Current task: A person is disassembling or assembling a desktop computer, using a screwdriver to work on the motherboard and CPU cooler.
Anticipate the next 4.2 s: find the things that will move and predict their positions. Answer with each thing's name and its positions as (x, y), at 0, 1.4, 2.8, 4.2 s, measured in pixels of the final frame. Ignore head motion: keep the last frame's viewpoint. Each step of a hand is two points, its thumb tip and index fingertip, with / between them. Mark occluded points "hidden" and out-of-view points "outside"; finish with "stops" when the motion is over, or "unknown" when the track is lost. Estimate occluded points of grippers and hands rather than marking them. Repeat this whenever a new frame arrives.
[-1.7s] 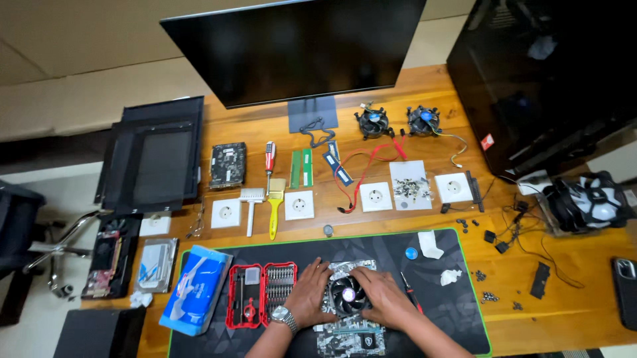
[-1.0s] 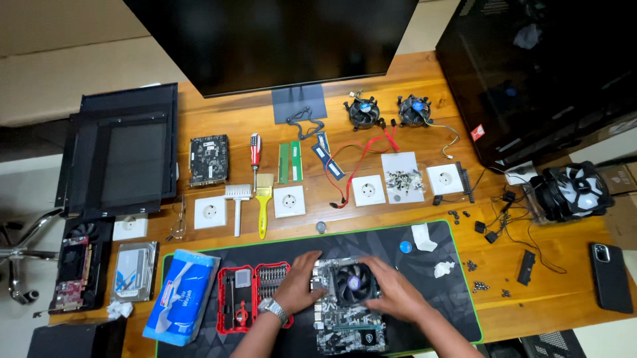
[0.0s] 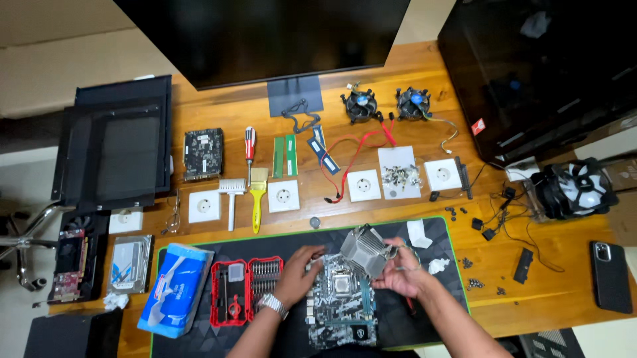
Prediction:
CPU cooler with black fan and aluminium heatsink: (366, 252) (364, 245) (363, 243) (400, 223)
left hand: (323, 261)/(324, 248) (350, 252)/(354, 223) (355, 258)/(357, 224) (398, 245)/(381, 205)
right hand: (387, 242)/(368, 260) (370, 234)/(374, 233) (421, 241)/(423, 233) (406, 249)/(418, 201)

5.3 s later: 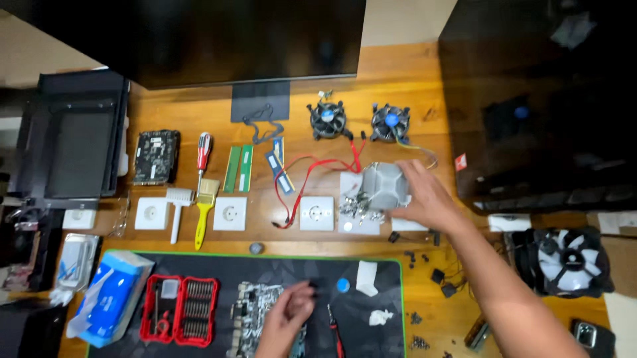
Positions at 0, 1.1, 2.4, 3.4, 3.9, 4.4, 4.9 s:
CPU cooler with black fan and aluminium heatsink: (384, 187) (331, 276) (317, 256) stops
crumpled white tissue: (379, 317) (379, 317) (266, 323) (264, 319) (263, 318) (261, 327) (263, 323)
left hand: (308, 306)/(305, 285) (314, 300)/(319, 258) (262, 283)/(269, 256) (248, 350)/(237, 305) (249, 349)/(237, 304) (248, 350)/(252, 318) (259, 329)/(259, 322)
right hand: (387, 214)/(395, 167) (360, 302)/(367, 260) (268, 329)/(267, 320) (267, 321)/(265, 318) (270, 326)/(262, 330) (267, 327)/(270, 317) (266, 336)/(269, 324)

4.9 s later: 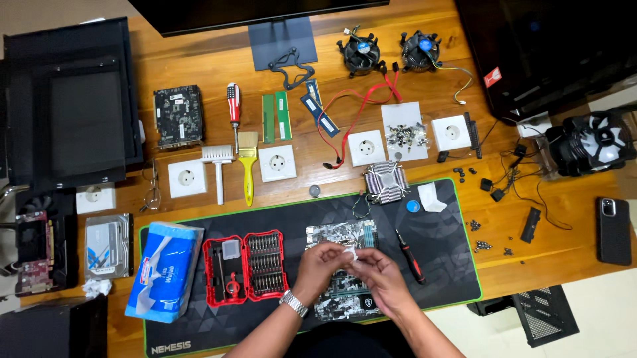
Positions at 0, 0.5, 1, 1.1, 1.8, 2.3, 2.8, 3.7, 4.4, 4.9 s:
left hand: (352, 255)/(349, 251) (357, 260)/(348, 258) (339, 281)/(327, 230) (338, 278)/(330, 233) stops
right hand: (356, 264)/(354, 254) (358, 262)/(358, 254) (353, 255)/(349, 248) (352, 254)/(348, 247) (352, 261)/(345, 258) (350, 257)/(344, 254) (350, 256)/(344, 251) (346, 264)/(341, 261) (348, 254)/(346, 253) (345, 255)/(343, 256)

